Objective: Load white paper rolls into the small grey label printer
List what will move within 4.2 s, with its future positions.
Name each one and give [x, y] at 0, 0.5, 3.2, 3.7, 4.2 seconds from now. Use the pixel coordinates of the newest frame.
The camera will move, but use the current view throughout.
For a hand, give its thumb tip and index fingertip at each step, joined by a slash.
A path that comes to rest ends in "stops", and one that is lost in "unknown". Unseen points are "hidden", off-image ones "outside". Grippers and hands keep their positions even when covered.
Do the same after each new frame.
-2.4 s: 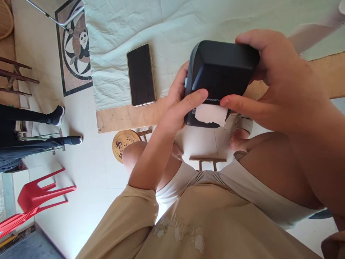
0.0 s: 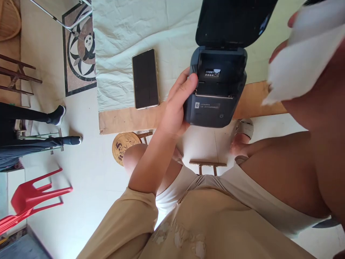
small grey label printer: [217, 86] [214, 83] [207, 78] [206, 78] [212, 83]
white paper roll with wide black core: [315, 36] [272, 68] [267, 69] stops
left hand: [196, 66]/[203, 75] [186, 61]/[200, 79] [165, 61]/[214, 60] [170, 65]/[208, 63] [182, 54]/[204, 71]
right hand: [283, 33]/[261, 43] [238, 88]/[253, 73] unknown

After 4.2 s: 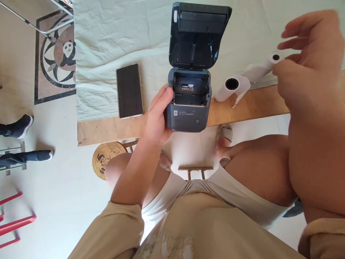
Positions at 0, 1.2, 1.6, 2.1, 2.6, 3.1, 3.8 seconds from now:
small grey label printer: [189, 97] [191, 100] [190, 102] [195, 101] stops
white paper roll with narrow core: [272, 62] [209, 86] [197, 93] [197, 107] [196, 123] [195, 125] [197, 123]
left hand: [162, 73]/[182, 87] [178, 84]/[181, 88] [180, 84]/[184, 85] [191, 109]/[179, 78] [193, 111]/[179, 75] [191, 91]/[188, 92] [162, 74]/[177, 99]
right hand: [269, 62]/[279, 30] [203, 94]/[197, 65] [200, 90]/[197, 97] [202, 106]/[200, 105] unknown

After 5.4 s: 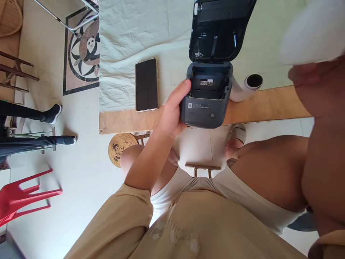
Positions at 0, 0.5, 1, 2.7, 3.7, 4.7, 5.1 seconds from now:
small grey label printer: [207, 94] [208, 93] [206, 95] [207, 95] [210, 97] [214, 97] [216, 96]
white paper roll with wide black core: [248, 86] [248, 86] [248, 86] [253, 100] [220, 81] [216, 106] [213, 120]
left hand: [183, 70]/[199, 86] [187, 77]/[201, 85] [182, 73]/[200, 83] [193, 79]/[199, 83] [200, 81]/[202, 82] [210, 106]/[195, 69] [212, 109]/[199, 67]

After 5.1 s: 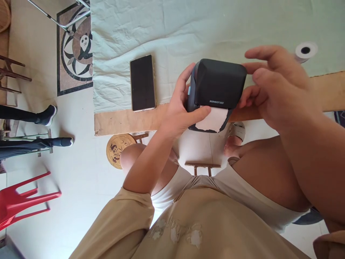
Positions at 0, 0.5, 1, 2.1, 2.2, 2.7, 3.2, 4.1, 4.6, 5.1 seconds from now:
small grey label printer: [216, 94] [216, 95] [215, 96] [214, 97] [215, 98] [214, 101] [207, 93] [208, 94] stops
white paper roll with wide black core: [212, 119] [212, 120] [216, 120] [220, 98] [222, 100] [223, 105] [292, 54] [249, 76] stops
white paper roll with narrow core: [305, 52] [305, 52] [305, 52] [305, 52] [305, 52] [305, 52] [305, 52] [305, 52] [287, 57] hidden
left hand: [212, 107]/[197, 63] [213, 98]/[202, 75] [192, 71]/[204, 78] [201, 83]/[203, 76] [205, 87]/[205, 76] [206, 97]/[209, 81] [192, 78]/[195, 73] [191, 83]/[196, 73] [191, 82]/[199, 73] [197, 85]/[198, 75]
right hand: [241, 81]/[237, 59] [217, 110]/[215, 73] [230, 102]/[231, 66] unknown

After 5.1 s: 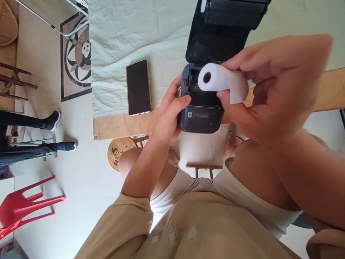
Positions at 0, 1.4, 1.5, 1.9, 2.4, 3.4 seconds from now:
white paper roll with narrow core: hidden [205, 109] [205, 109] [200, 119] [197, 128] [189, 136]
left hand: [189, 89]/[192, 78] [202, 116]/[186, 65] [202, 117]/[187, 65] [198, 116]/[185, 64] [192, 101]/[193, 75] [199, 92]/[199, 79]

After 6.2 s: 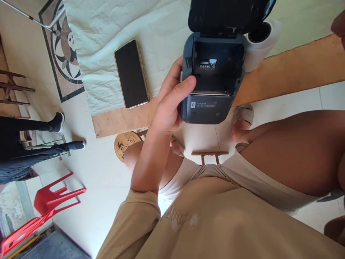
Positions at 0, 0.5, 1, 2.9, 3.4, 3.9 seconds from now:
white paper roll with wide black core: [260, 42] [260, 42] [260, 42] [274, 53] [242, 47] [219, 50]
left hand: [187, 63]/[204, 54] [187, 64]/[203, 57] [190, 61]/[195, 59] [199, 52]/[200, 59] [199, 55]/[198, 59] [198, 56]/[196, 62]

